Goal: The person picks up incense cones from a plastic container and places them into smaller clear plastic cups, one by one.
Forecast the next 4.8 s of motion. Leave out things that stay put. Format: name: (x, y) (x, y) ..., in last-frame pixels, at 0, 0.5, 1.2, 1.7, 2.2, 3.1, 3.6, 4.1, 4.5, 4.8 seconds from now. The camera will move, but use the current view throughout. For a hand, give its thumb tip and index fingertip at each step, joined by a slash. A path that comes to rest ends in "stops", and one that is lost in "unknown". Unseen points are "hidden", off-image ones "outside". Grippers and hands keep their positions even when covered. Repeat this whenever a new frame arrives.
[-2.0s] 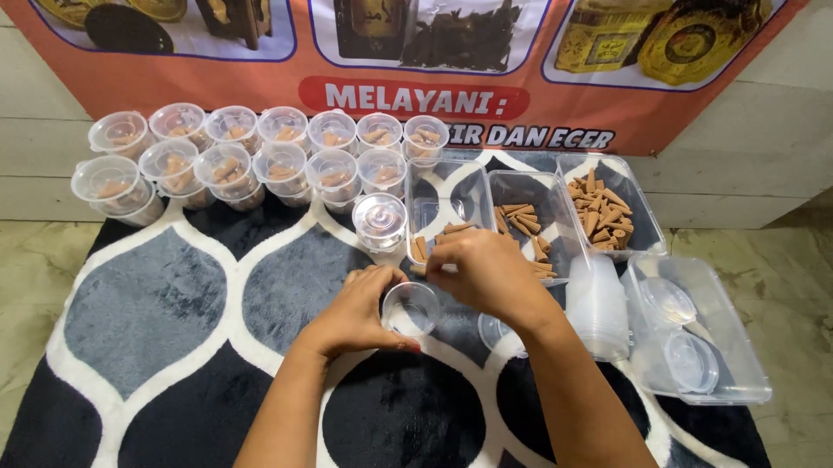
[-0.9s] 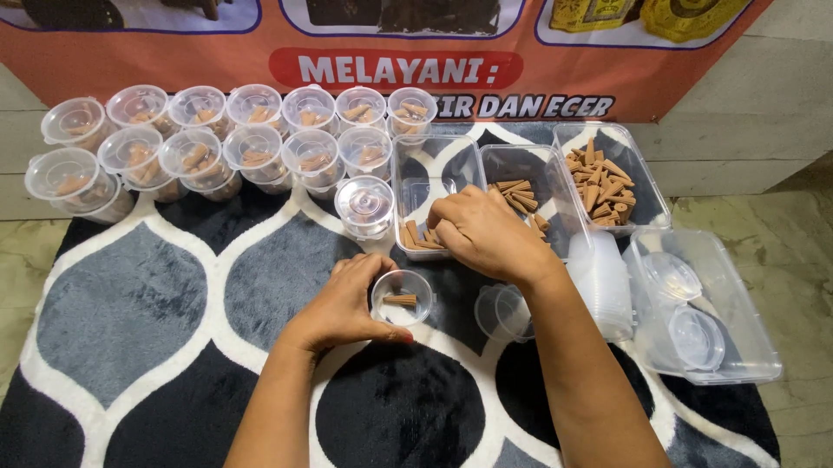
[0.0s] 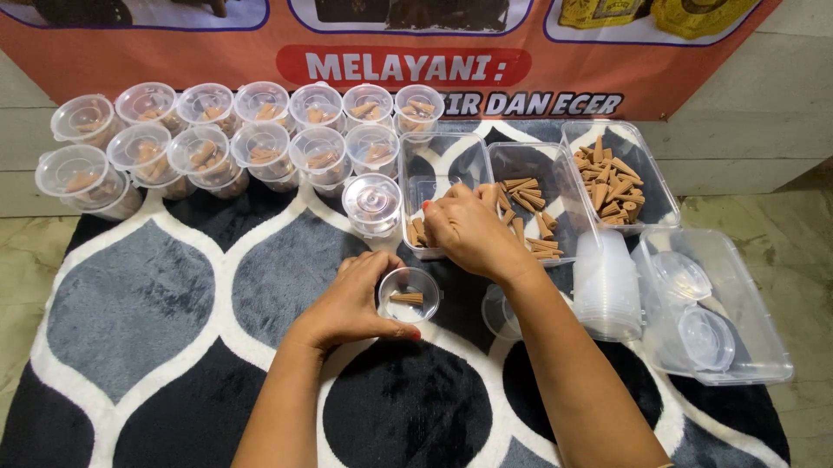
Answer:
left hand: (416, 347)/(400, 280) (417, 345)/(402, 278) (406, 337)/(408, 272) (417, 339)/(406, 272) (422, 343)/(407, 273) (423, 338)/(409, 269) (424, 336)/(410, 268) stops
right hand: (419, 204)/(432, 251) (408, 220)/(436, 252) (388, 271)/(427, 318) (413, 229)/(428, 279) (418, 224)/(440, 241) (404, 218)/(441, 254) (406, 209)/(444, 249) (399, 217)/(445, 249) (425, 214)/(451, 252) (419, 274)/(438, 311)

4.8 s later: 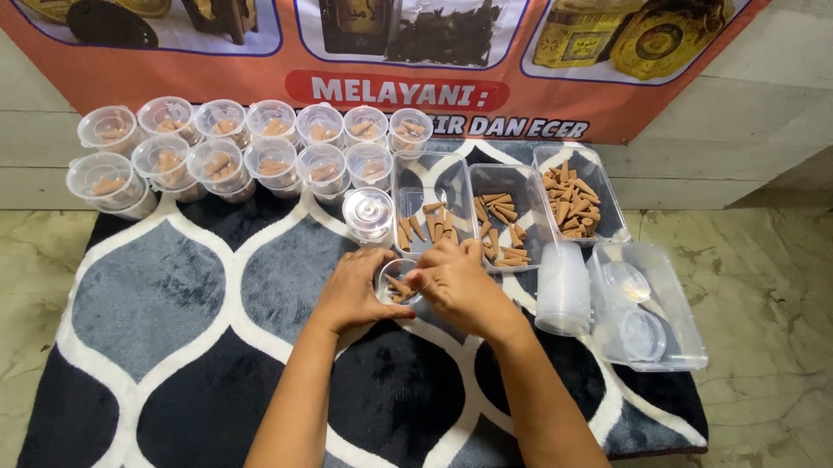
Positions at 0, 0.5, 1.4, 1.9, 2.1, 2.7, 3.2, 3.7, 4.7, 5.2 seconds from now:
clear plastic cup: (400, 283) (402, 283) (401, 281) (394, 279) (394, 280) (401, 282) (402, 282) (394, 280) (420, 335) (417, 351)
round clear plastic lid: hidden hidden hidden (502, 310) (502, 310) (502, 310) (502, 310) (502, 310) (460, 322) (424, 358)
brown incense cone: hidden hidden hidden hidden hidden hidden (405, 239) (393, 291) (416, 331) hidden
left hand: (413, 321)/(398, 264) (416, 319)/(396, 264) (415, 315)/(394, 261) (409, 317)/(395, 259) (409, 317)/(396, 260) (414, 316)/(394, 261) (412, 315)/(397, 259) (411, 317)/(396, 261) (432, 374)/(414, 316) (430, 390)/(413, 328)
right hand: (411, 273)/(424, 305) (430, 215)/(427, 222) (412, 221)/(416, 221) (406, 278)/(407, 283) (405, 279)/(402, 288) (424, 215)/(425, 211) (410, 236)/(412, 229) (397, 290)/(395, 292) (465, 336)/(463, 339) (429, 387)/(437, 386)

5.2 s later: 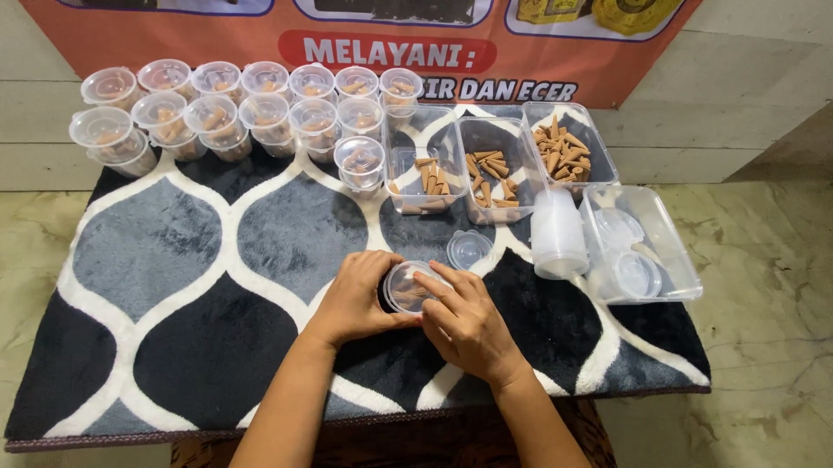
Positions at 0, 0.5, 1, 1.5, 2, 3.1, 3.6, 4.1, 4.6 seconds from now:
left hand: (422, 328)/(404, 269) (421, 325)/(408, 265) (418, 323)/(407, 265) (414, 323)/(406, 263) (415, 333)/(413, 264) (402, 330)/(412, 282) stops
right hand: (418, 312)/(426, 313) (435, 259)/(434, 256) (416, 286)/(422, 252) (411, 319)/(402, 300) (408, 319)/(418, 304) (391, 319)/(412, 276) (387, 321)/(434, 272) (397, 329)/(409, 276) (407, 327)/(402, 288)

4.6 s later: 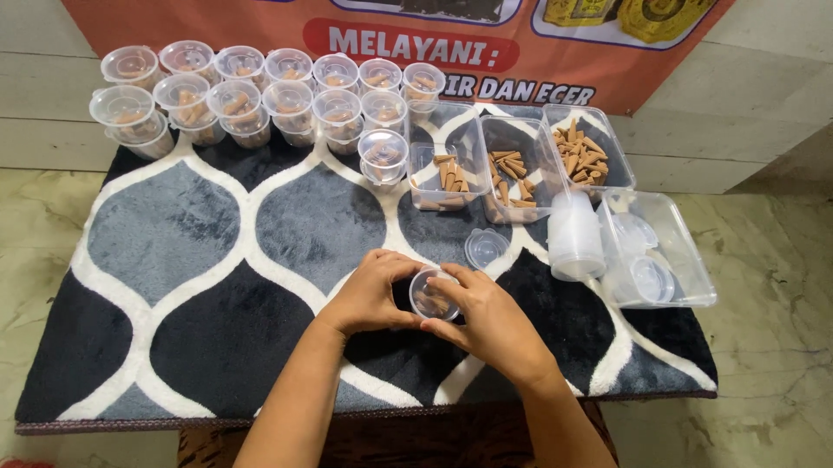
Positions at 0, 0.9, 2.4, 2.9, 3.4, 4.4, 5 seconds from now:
clear plastic cup: (436, 298) (415, 271) (417, 264) (418, 266) (413, 275) (427, 257) (414, 233)
round clear plastic lid: (436, 294) (415, 263) (419, 255) (420, 252) (414, 260) (429, 240) (415, 217)
left hand: (425, 327)/(430, 276) (400, 238)/(418, 238) (399, 234)/(414, 247) (407, 235)/(411, 255) (406, 239)/(409, 266) (425, 276)/(417, 229) (418, 249)/(400, 214)
right hand: (429, 322)/(424, 283) (429, 269)/(433, 241) (441, 260)/(439, 235) (440, 268)/(419, 257) (411, 275)/(412, 253) (416, 267)/(429, 244) (412, 245)/(425, 213)

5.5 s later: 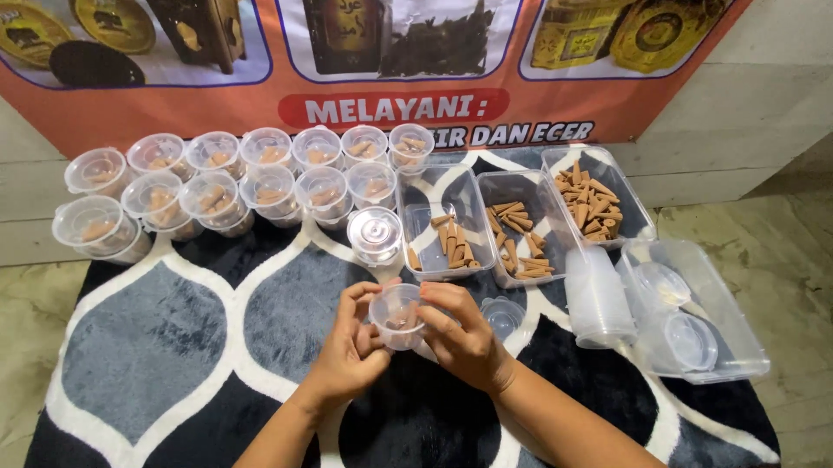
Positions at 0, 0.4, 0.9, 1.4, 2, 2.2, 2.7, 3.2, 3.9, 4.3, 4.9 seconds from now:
clear plastic cup: (398, 319) (388, 333) (399, 335) (399, 318) (396, 323) (398, 314) (404, 310) (316, 279) (323, 249) stops
round clear plastic lid: (398, 308) (387, 327) (399, 331) (399, 314) (396, 319) (398, 310) (403, 306) (316, 275) (323, 244) stops
left hand: (386, 353)/(382, 293) (366, 311)/(389, 298) (377, 316)/(397, 301) (372, 312)/(373, 286) (378, 315)/(380, 294) (373, 315)/(371, 282) (381, 319)/(381, 294) (289, 277)/(287, 278) (279, 279)/(281, 264) (277, 280)/(284, 259) (270, 279)/(288, 267)
right hand: (422, 322)/(417, 311) (437, 334)/(416, 322) (418, 332)/(404, 302) (423, 312)/(411, 291) (416, 322)/(413, 301) (420, 320)/(420, 295) (419, 319)/(421, 300) (415, 316)/(410, 299) (547, 266)/(547, 286) (662, 309)/(652, 294) (626, 334)/(617, 341)

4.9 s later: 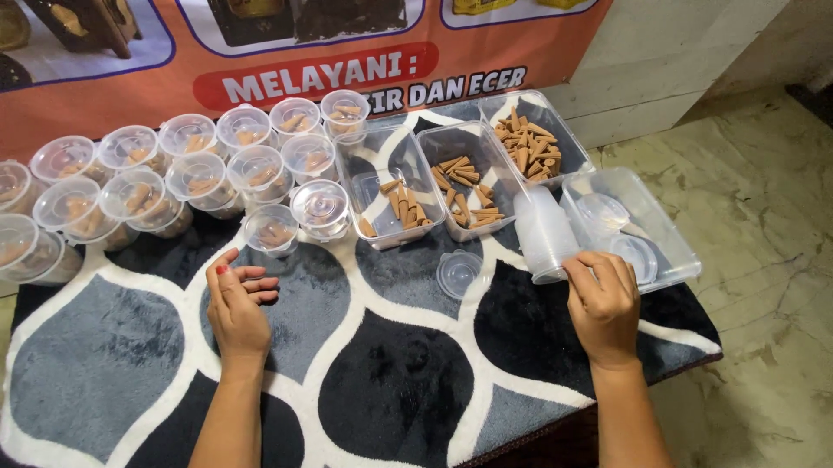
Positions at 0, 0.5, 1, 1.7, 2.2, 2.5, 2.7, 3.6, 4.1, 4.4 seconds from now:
clear plastic cup: (549, 260) (557, 273) (426, 323) (368, 308) (368, 300) (369, 296) (363, 298) (370, 294) stops
left hand: (218, 269)/(237, 255) (215, 273)/(237, 258) (428, 375)/(399, 295) (394, 339)/(367, 275) (394, 332)/(363, 268) stops
right hand: (574, 260)/(566, 268) (586, 274)/(571, 273) (454, 309)/(455, 309) (408, 191)/(401, 193) (398, 181)/(391, 187) (370, 261)/(363, 253) (374, 304)/(383, 305) (432, 185)/(400, 184) (408, 187)/(406, 191) (405, 186)/(406, 191)

